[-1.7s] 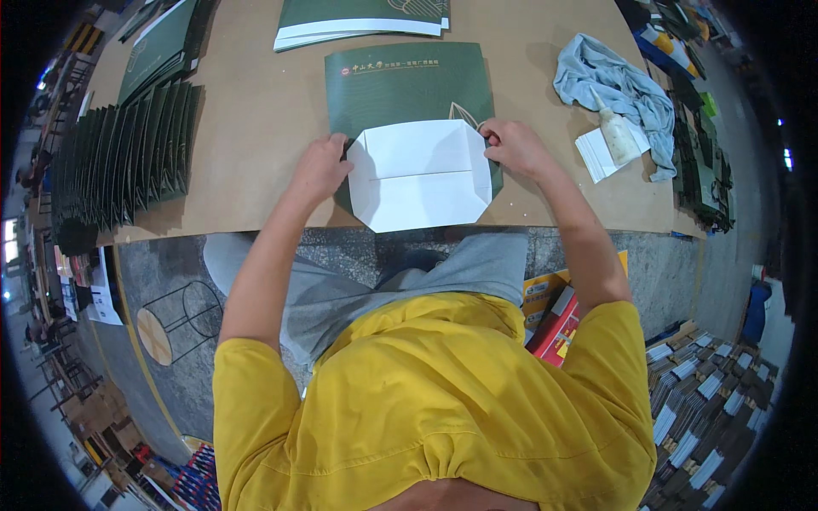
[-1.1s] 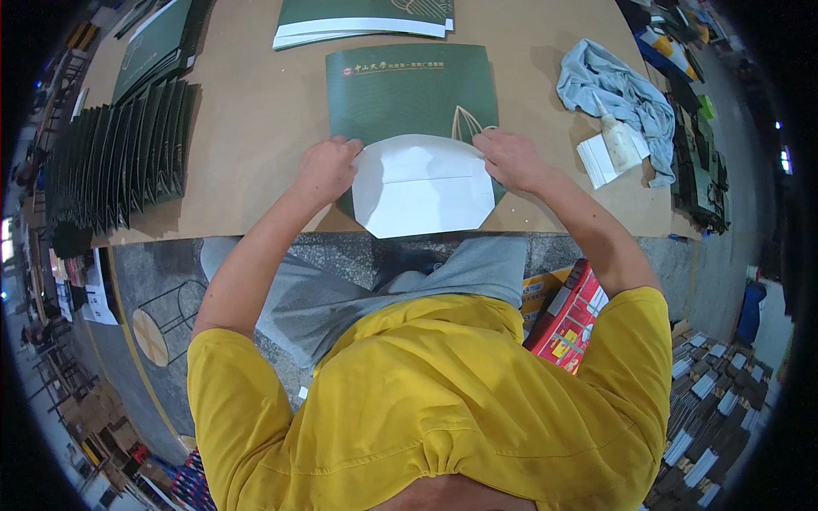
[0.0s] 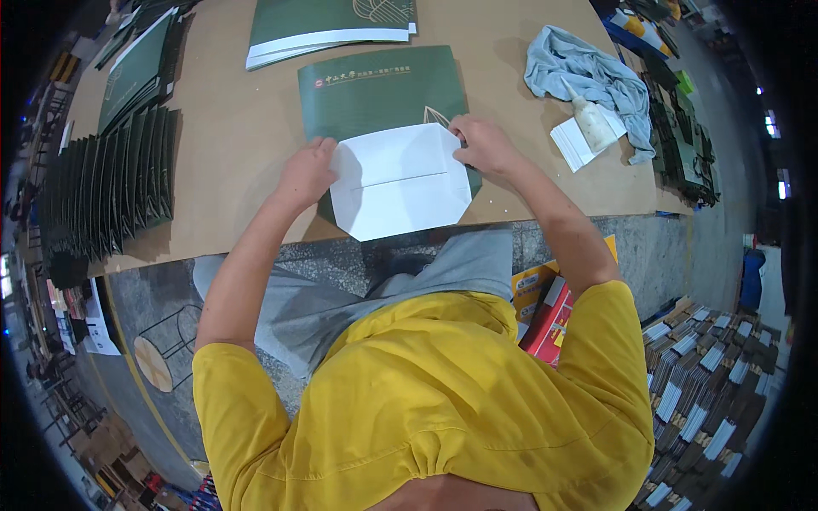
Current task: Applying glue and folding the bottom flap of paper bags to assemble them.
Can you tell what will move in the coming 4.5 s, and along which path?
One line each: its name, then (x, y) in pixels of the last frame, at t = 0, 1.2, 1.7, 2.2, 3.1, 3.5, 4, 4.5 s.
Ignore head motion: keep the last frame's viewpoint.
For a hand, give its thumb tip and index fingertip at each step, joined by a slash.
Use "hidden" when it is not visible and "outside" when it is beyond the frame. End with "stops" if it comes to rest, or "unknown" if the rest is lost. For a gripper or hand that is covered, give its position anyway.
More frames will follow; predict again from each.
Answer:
left hand: (332, 173)/(328, 158) (374, 215)/(369, 177) (339, 240)/(351, 203) (339, 237)/(353, 198) (349, 215)/(342, 212) (358, 201)/(349, 198) (376, 209)/(363, 204) (400, 188)/(391, 157)
right hand: (460, 148)/(456, 134) (448, 203)/(441, 171) (464, 228)/(453, 195) (467, 217)/(455, 198) (462, 190)/(457, 181) (447, 184)/(457, 177) (437, 197)/(446, 189) (401, 179)/(398, 149)

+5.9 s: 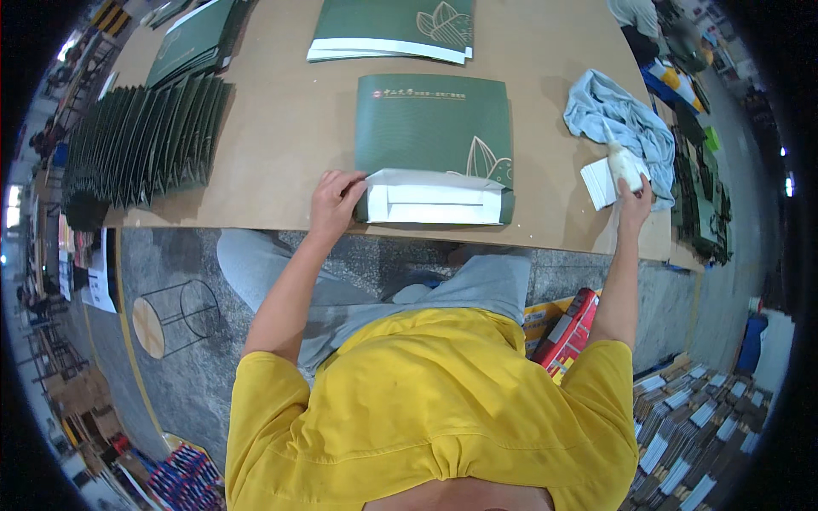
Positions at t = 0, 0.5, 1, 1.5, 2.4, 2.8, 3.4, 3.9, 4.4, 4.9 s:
white glue bottle: (624, 167) (584, 163) (403, 184) (400, 182) (558, 193) (542, 203) (532, 207) (399, 218) (405, 222) (421, 238)
left hand: (362, 186)/(361, 177) (372, 180)/(371, 176) (378, 179)/(376, 177) (379, 180)/(377, 178) (370, 181)/(368, 180) (369, 180)/(364, 179) (363, 221)/(370, 201) (365, 227)/(373, 203) unknown
right hand: (619, 178)/(640, 173) (609, 179)/(604, 154) (422, 195)/(421, 154) (420, 190)/(413, 155) (552, 201)/(584, 174) (543, 214)/(571, 190) (540, 215)/(564, 176) (413, 225)/(418, 182) (419, 228)/(419, 192) (431, 245)/(436, 208)

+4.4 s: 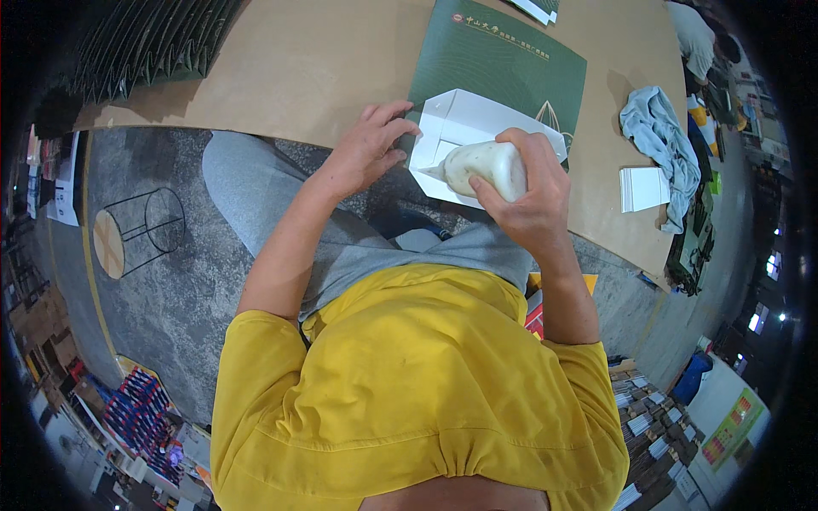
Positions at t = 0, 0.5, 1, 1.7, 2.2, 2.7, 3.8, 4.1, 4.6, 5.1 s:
green paper bag: (493, 98) (493, 99) (493, 104) (488, 106) (488, 105) (492, 105) (468, 91) (469, 91) (486, 98) (487, 102)
white glue bottle: (484, 170) (496, 192) (531, 206) (580, 230) (602, 234) (585, 240) (642, 169) (647, 177) (656, 184) (656, 184)
right hand: (481, 177)/(502, 140) (488, 199)/(512, 163) (518, 209)/(542, 180) (563, 231)/(592, 208) (587, 235)/(617, 220) (572, 240)/(602, 226) (625, 166)/(651, 178) (630, 171)/(660, 185) (548, 164)/(552, 144) (543, 199)/(536, 169)

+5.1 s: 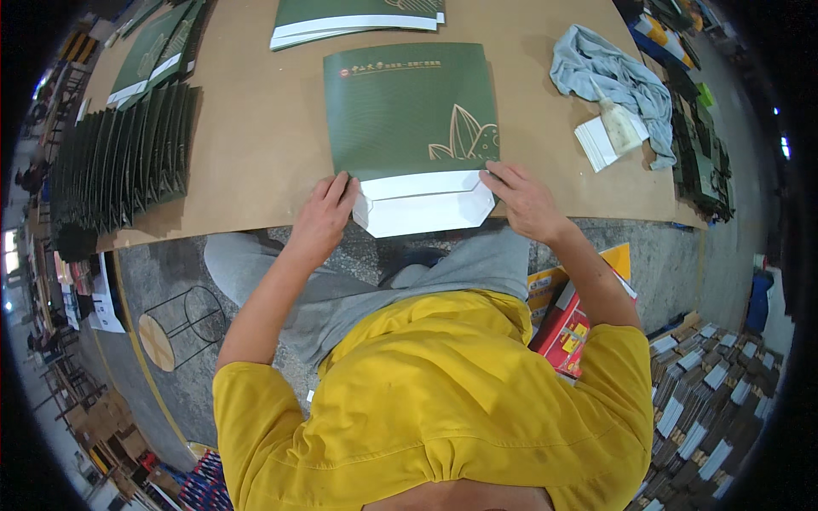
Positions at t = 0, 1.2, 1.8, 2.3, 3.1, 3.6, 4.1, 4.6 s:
green paper bag: (413, 132) (417, 122) (425, 116) (372, 112) (201, 133) stops
green paper bag: (358, 9) (358, 9) (358, 9) (358, 9) (358, 9) outside (390, 62) (410, 143)
left hand: (338, 212)/(353, 178) (402, 186)/(367, 173) (412, 182)/(375, 162) (201, 139)/(188, 122) (182, 146)/(176, 133) (233, 152)/(215, 136) (289, 141)/(273, 123) (334, 103)/(327, 76)
right hand: (509, 197)/(488, 172) (461, 180)/(487, 168) (478, 165)/(513, 140) (422, 153)/(451, 119) (208, 152)/(228, 135) (397, 32)/(403, 20) (465, 115)/(459, 107) (464, 194)/(471, 154)

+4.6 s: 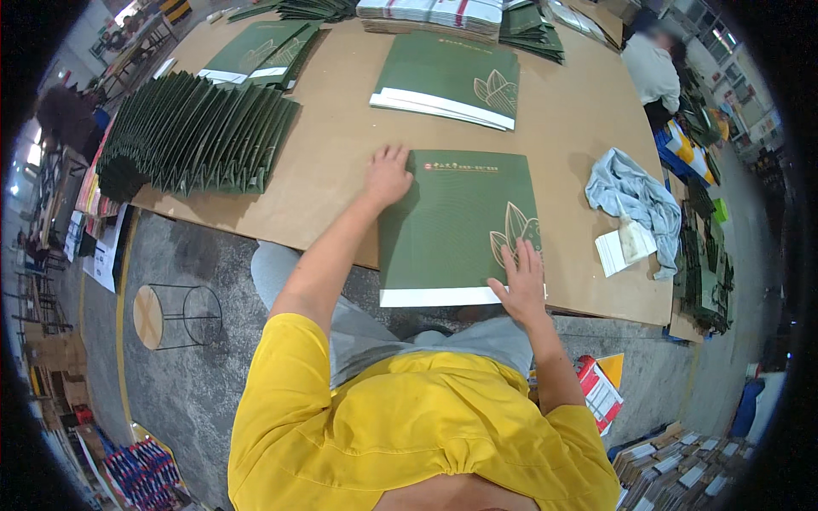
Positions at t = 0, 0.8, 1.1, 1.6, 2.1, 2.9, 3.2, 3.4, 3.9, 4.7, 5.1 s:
green paper bag: (459, 226) (457, 235) (500, 230) (456, 241) (452, 242) (461, 223) (463, 224) (461, 228) (470, 234) (471, 220) (465, 218)
left hand: (405, 172)/(405, 146) (404, 157)/(398, 160) (425, 136)/(426, 142) (407, 163)/(400, 152) (429, 220)/(408, 184) (398, 162)/(390, 175) (406, 163)/(401, 178) (407, 171)/(402, 166) (441, 191)/(425, 156) (419, 211)/(407, 186) (406, 237)/(410, 210)
right hand: (494, 280)/(508, 247) (511, 254)/(533, 224) (564, 237)/(577, 201) (491, 253)/(524, 212) (483, 227)/(521, 198) (515, 170)/(525, 184) (517, 169)/(525, 181) (509, 180)/(518, 183) (494, 185)/(517, 168) unknown

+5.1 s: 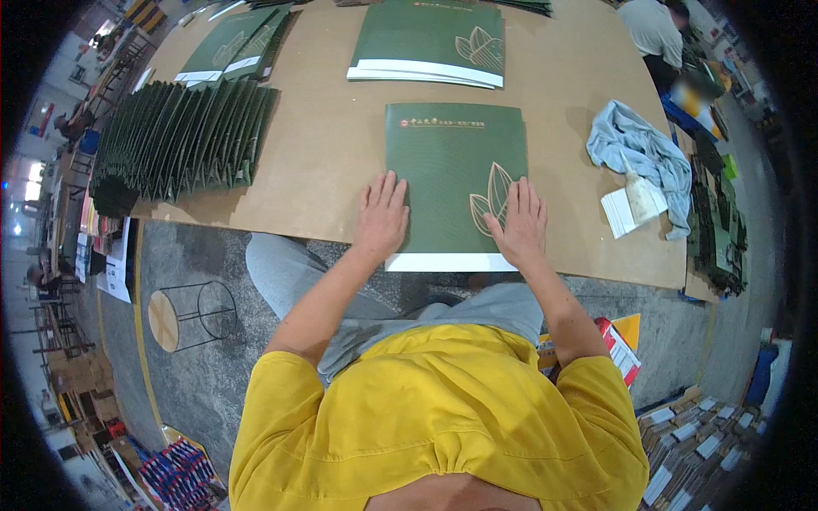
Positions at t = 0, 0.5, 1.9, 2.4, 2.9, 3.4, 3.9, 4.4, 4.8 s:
left hand: (399, 210)/(399, 182) (373, 242)/(391, 221) (374, 234)/(385, 220) (373, 232)/(383, 221) (373, 215)/(376, 208) (378, 217)/(378, 210) (382, 219)/(378, 216) (387, 213)/(391, 207) (399, 219)/(394, 204)
right hand: (492, 214)/(515, 183) (537, 241)/(526, 222) (532, 244)/(521, 228) (528, 247)/(521, 227) (535, 214)/(524, 212) (505, 173)/(494, 159) (404, 228)/(398, 218) (409, 231)/(407, 218) (422, 252)/(416, 245)

